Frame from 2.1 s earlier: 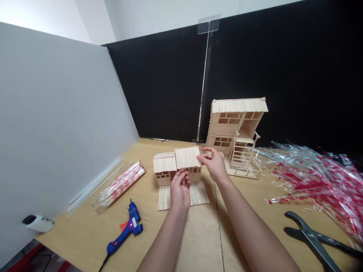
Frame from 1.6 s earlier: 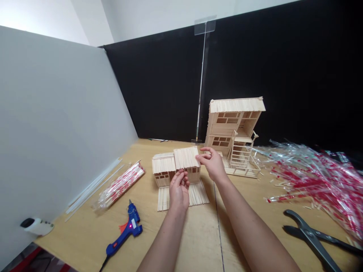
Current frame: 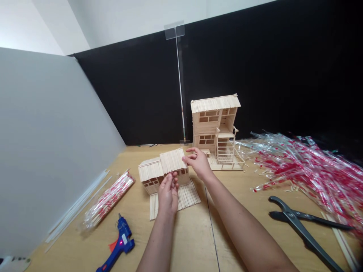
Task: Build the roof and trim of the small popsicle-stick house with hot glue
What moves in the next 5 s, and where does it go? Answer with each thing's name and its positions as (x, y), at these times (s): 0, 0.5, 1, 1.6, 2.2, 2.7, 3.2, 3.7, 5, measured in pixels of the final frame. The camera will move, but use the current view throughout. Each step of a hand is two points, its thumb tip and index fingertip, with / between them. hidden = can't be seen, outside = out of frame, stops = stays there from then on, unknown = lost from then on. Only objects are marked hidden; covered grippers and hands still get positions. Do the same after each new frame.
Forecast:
wooden stick roof panel: (173, 160) (172, 161) (173, 161) (172, 162) (173, 163) (171, 164) (166, 167) (170, 162) (137, 189)
blue hot glue gun: (122, 241) (122, 241) (122, 241) (122, 241) (122, 241) (119, 244) (144, 208) (205, 154) (182, 164)
left hand: (172, 174)/(172, 173) (172, 174)/(172, 174) (171, 174)/(172, 176) (174, 176)/(171, 177) (128, 253)/(130, 250) (113, 258)/(112, 254) (142, 228)/(135, 219) (166, 171)/(162, 163) (127, 192)/(128, 188)
right hand: (183, 157)/(187, 152) (182, 158)/(187, 152) (182, 158)/(187, 152) (181, 158)/(186, 153) (182, 162)/(187, 155) (180, 162)/(185, 155) (156, 224)/(150, 204) (196, 158)/(192, 163) (175, 170)/(173, 172)

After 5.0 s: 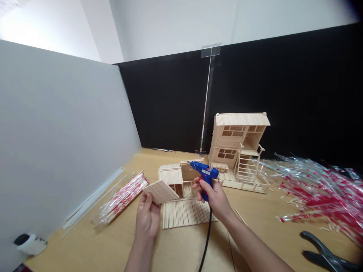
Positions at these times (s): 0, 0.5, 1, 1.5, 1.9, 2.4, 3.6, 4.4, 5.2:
blue hot glue gun: (205, 175) (200, 175) (201, 175) (203, 175) (205, 175) (208, 175) (214, 175) (219, 177) (216, 247)
right hand: (200, 179)/(195, 181) (196, 176)/(191, 184) (196, 176)/(192, 187) (199, 176)/(195, 188) (200, 178)/(196, 188) (203, 177)/(199, 187) (210, 178)/(204, 188) (214, 177)/(209, 188) (213, 249)/outside

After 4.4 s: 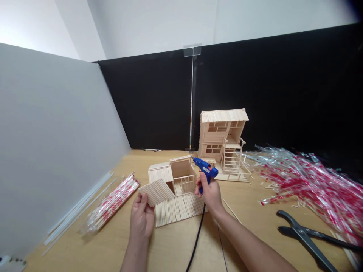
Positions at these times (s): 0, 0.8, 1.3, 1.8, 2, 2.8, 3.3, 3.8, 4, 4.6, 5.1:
wooden stick roof panel: (157, 192) (154, 191) (182, 176) (185, 169) stops
blue hot glue gun: (206, 172) (207, 237) (212, 241) stops
left hand: (146, 193)/(145, 189) (144, 190)/(143, 186) (174, 173)/(172, 171) (179, 177)/(176, 170) (178, 177)/(178, 171) (178, 175)/(178, 168) (175, 173)/(175, 166) (177, 170)/(175, 161) (175, 167)/(174, 159) (173, 157)/(173, 159) (173, 157)/(174, 158)
right hand: (201, 172)/(198, 183) (202, 239)/(214, 266) (198, 180)/(195, 175) (193, 169)/(195, 171) (192, 168)/(194, 170) (191, 166)/(192, 169) (191, 166)/(192, 166) (192, 166)/(194, 165) (192, 165)/(195, 165) (192, 163)/(195, 168) (189, 155)/(188, 157)

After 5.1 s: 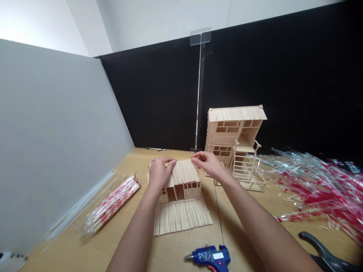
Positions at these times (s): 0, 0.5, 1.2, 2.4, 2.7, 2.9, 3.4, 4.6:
right hand: (192, 159)/(191, 160) (191, 159)/(193, 161) (190, 160)/(189, 161) (195, 170)/(196, 160) (195, 169)/(196, 160) (195, 169)/(196, 160) (194, 169)/(197, 160) (191, 160)/(191, 162)

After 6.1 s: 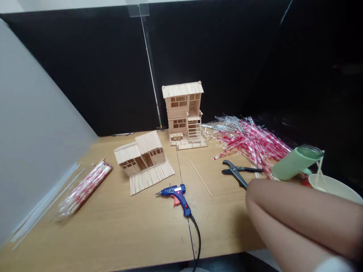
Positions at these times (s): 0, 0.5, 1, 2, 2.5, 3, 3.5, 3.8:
single thin wooden stick: (200, 178) (200, 178) (199, 175) (175, 159) (172, 140) (149, 140) (152, 138) (152, 138)

